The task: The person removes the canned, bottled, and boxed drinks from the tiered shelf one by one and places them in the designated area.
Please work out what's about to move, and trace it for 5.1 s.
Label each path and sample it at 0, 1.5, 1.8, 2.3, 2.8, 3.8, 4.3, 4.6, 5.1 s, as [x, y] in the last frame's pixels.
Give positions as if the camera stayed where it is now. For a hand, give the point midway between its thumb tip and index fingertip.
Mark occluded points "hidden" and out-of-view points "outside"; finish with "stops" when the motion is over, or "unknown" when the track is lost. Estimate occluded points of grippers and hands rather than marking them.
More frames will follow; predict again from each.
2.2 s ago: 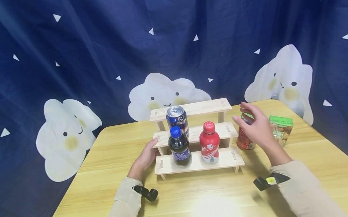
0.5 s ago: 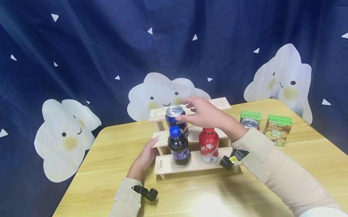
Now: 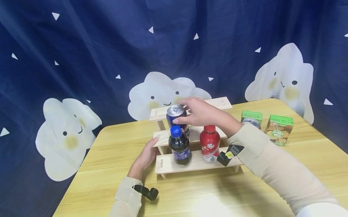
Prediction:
blue Pepsi can: [177, 119] [183, 119] [188, 119] [196, 118] [204, 116] [214, 115] [220, 116] [224, 117] [230, 118]
right hand: [173, 116] [178, 116] [184, 115] [194, 112] [201, 111] [212, 111] [217, 110] [221, 110] [229, 110]

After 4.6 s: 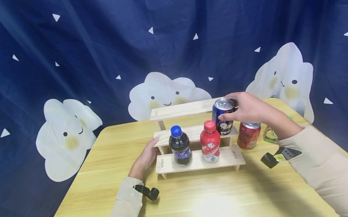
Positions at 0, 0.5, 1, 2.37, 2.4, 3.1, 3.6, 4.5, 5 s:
blue Pepsi can: [224, 116] [230, 118] [242, 120] [273, 134] [273, 134] [281, 136] stops
right hand: [221, 109] [229, 109] [241, 113] [274, 128] [274, 128] [284, 130] [283, 131] stops

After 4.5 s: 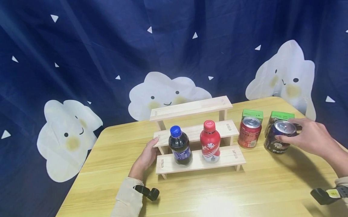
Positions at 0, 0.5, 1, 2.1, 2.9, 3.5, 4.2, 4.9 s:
red and white drink bottle: [210, 142] [210, 142] [210, 142] [210, 142] [210, 142] [210, 142] [215, 143] [228, 142]
right hand: [283, 130] [282, 131] [285, 127] [246, 127] [217, 136] [209, 138] [214, 140] [228, 139]

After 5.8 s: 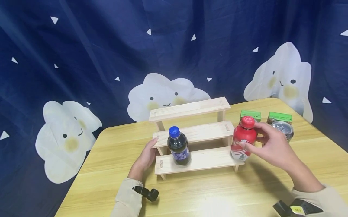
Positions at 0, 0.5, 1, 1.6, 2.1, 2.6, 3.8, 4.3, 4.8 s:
red and white drink bottle: [244, 139] [249, 136] [251, 135] [251, 137] [249, 138] [247, 138] [246, 139] stops
right hand: [245, 136] [249, 134] [252, 132] [252, 133] [250, 134] [249, 135] [247, 133] [250, 129] [241, 131]

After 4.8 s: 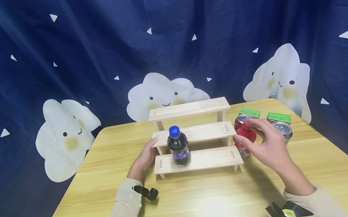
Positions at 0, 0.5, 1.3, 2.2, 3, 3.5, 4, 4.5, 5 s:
dark cola bottle with blue cap: [178, 146] [178, 146] [178, 146] [178, 146] [183, 145] [194, 145] [207, 145] [222, 146] [236, 146]
right hand: [241, 131] [218, 135] [185, 143] [176, 143] [181, 143] [192, 142] [206, 143] [222, 144] [237, 144]

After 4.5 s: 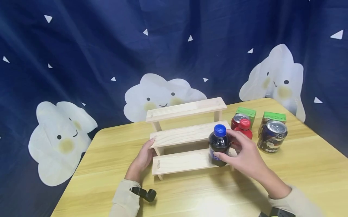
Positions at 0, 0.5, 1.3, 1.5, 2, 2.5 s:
dark cola bottle with blue cap: [219, 146] [233, 146] [254, 143] [258, 144] [265, 147] [268, 149]
right hand: [219, 144] [234, 143] [257, 141] [260, 142] [268, 145] [271, 146]

